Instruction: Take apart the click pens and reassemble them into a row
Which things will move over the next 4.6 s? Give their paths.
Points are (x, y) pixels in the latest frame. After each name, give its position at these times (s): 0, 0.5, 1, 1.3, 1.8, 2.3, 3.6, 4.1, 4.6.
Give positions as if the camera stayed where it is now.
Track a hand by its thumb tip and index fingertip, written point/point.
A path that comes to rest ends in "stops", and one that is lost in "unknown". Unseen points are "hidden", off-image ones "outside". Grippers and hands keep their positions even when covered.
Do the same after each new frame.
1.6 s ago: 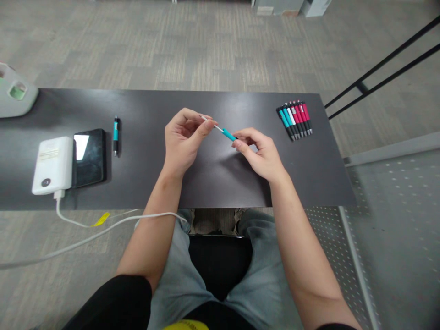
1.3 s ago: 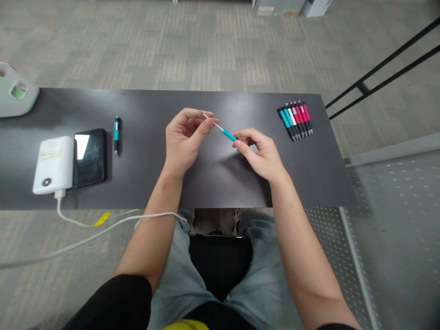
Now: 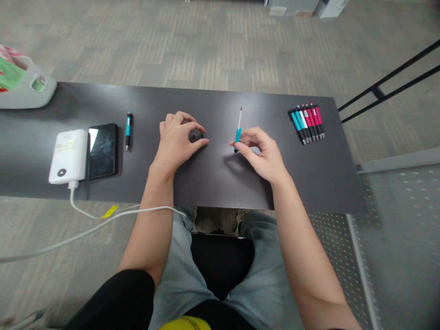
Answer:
white ink refill: (240, 119) (236, 120) (235, 122) (234, 122) (221, 130) (218, 133) (222, 136) (227, 130) (227, 130)
black pen grip: (196, 137) (196, 137) (196, 137) (196, 137) (196, 137) (196, 137) (196, 137) (198, 135) (205, 120)
small metal spring: hidden hidden hidden (202, 137) (209, 123) (210, 128) (219, 134) (225, 128) (225, 127)
left hand: (208, 140)/(203, 135) (206, 138)/(208, 140) (205, 140)/(201, 136) (202, 139)/(201, 140) (210, 122)/(202, 124) (210, 125)/(204, 126) (228, 142)/(219, 130) (204, 145)/(198, 132) (216, 132)/(204, 116)
right hand: (231, 148)/(237, 140) (228, 150)/(234, 141) (229, 152)/(235, 143) (229, 152)/(235, 142) (233, 146)/(233, 144) (232, 146)/(234, 145) (229, 148)/(229, 146) (232, 146)/(232, 143) (232, 146)/(232, 144)

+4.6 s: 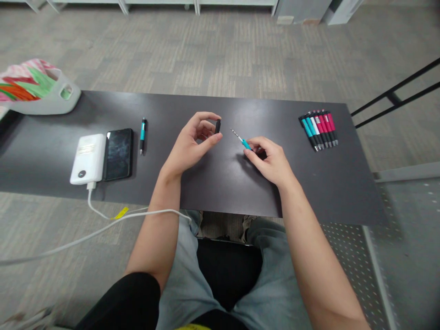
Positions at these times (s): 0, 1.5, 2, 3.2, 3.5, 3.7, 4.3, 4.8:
black pen grip: (218, 126) (217, 128) (229, 137) (228, 136) (228, 137) (229, 138) (230, 138) (235, 131)
small metal spring: (235, 133) (227, 137) hidden hidden hidden hidden hidden hidden
left hand: (228, 139)/(216, 122) (217, 119)/(203, 122) (232, 133)/(217, 129) (238, 143)/(222, 135) (239, 145)/(223, 136) (241, 146)/(224, 138) (241, 147)/(225, 138) (243, 132)/(228, 133)
right hand: (243, 152)/(242, 150) (238, 157)/(238, 154) (238, 154)/(235, 151) (236, 149)/(244, 146) (236, 149)/(244, 146) (238, 148)/(242, 148) (236, 148)/(239, 155) (239, 142)/(243, 141)

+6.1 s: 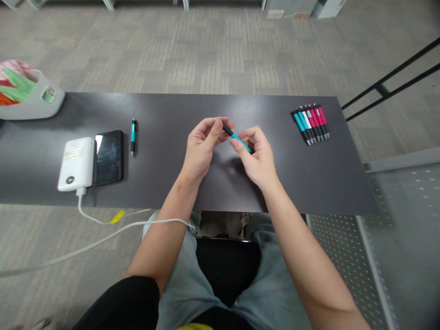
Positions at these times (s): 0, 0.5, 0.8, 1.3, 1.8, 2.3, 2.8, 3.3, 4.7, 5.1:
black pen grip: (228, 130) (227, 127) (218, 126) (221, 124) (228, 131) (222, 135) stops
silver pen tip: hidden hidden hidden hidden (197, 140) (209, 130) (213, 133) (213, 131) stops
left hand: (224, 117)/(224, 123) (229, 118)/(227, 124) (230, 122)/(224, 121) (234, 123)/(228, 126) (199, 143)/(194, 140) (216, 128)/(205, 130) (221, 134)/(210, 133) (220, 131)/(211, 127) (224, 123)/(215, 128) (224, 120)/(215, 127)
right hand: (226, 138)/(237, 142) (231, 131)/(227, 148) (220, 144)/(230, 143) (225, 136)/(225, 149) (229, 141)/(238, 144) (224, 147)/(234, 147) (227, 145)/(233, 145) (226, 146)/(233, 143) (227, 139)/(224, 151) (225, 139)/(225, 148)

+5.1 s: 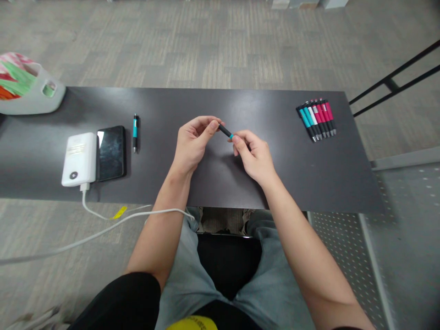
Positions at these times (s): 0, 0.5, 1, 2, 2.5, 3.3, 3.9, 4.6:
teal click pen: (232, 137) (230, 142) (236, 130) (296, 125) (297, 123) (236, 136) (294, 124) (298, 123)
black pen grip: (225, 130) (223, 132) (222, 122) hidden hidden (247, 151) hidden hidden
silver pen tip: (218, 125) (217, 126) (213, 116) hidden hidden (254, 162) hidden hidden
left hand: (228, 115)/(218, 123) (225, 116)/(217, 124) (215, 113)/(209, 118) (242, 150)/(240, 141) (243, 147)/(240, 144) (240, 127)/(221, 115) (238, 133)/(221, 114) (238, 133)/(232, 127)
right hand: (229, 135)/(229, 145) (228, 134)/(225, 147) (240, 132)/(244, 134) (296, 130)/(302, 136) (301, 131)/(300, 130) (236, 143)/(237, 145) (297, 133)/(295, 132) (304, 131)/(300, 131)

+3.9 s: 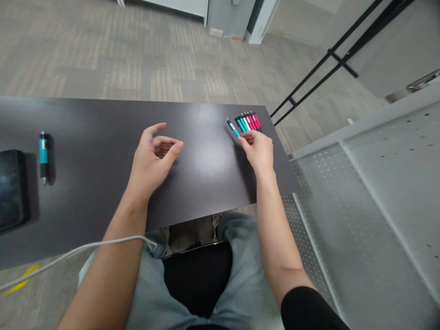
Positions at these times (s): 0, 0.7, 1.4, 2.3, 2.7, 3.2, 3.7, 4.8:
teal click pen: (44, 157) (44, 157) (44, 157) (152, 149) (191, 130) (172, 116) (178, 118) (184, 120)
black pen grip: (45, 171) (45, 171) (45, 171) (129, 153) (183, 123) (163, 108) (169, 112) (173, 114)
silver pen tip: (45, 181) (45, 181) (45, 181) (139, 135) (177, 116) (157, 103) (163, 109) (141, 129)
left hand: (185, 144)/(166, 127) (185, 145)/(180, 139) (166, 137)/(161, 132) (145, 149)/(141, 148) (181, 114)/(183, 116) (160, 98)/(163, 106) (168, 101)/(167, 109) (146, 134)/(145, 132)
right hand: (239, 138)/(237, 138) (244, 136)/(242, 137) (213, 139)/(213, 144) (173, 155)/(170, 135) unknown

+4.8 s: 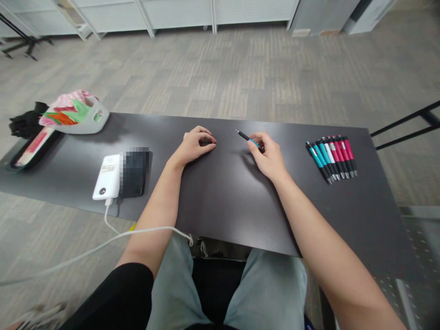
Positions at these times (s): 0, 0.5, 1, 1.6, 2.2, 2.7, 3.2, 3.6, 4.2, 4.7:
teal click pen: (252, 141) (240, 149) (234, 135) (231, 144) (233, 145) (237, 144) (245, 136) stops
black pen grip: (243, 136) (236, 138) (229, 128) (224, 133) (224, 135) (223, 133) (216, 125) (220, 147) (225, 151) hidden
left hand: (215, 146)/(214, 144) (241, 138)/(249, 137) (239, 129)/(237, 134) (233, 130)/(227, 134) (233, 134)/(224, 134) (227, 126)/(220, 130) (220, 120)/(216, 121) (231, 155)/(227, 150) (224, 150)/(228, 152) (228, 157)/(229, 154)
right hand: (245, 142)/(248, 142) (237, 142)/(236, 157) (233, 140)/(233, 148) (226, 143)/(231, 141) (229, 144)/(234, 143) (228, 143)/(232, 141) (243, 132)/(245, 136) (244, 130)/(246, 135) (243, 131)/(244, 137) (241, 132)/(243, 137)

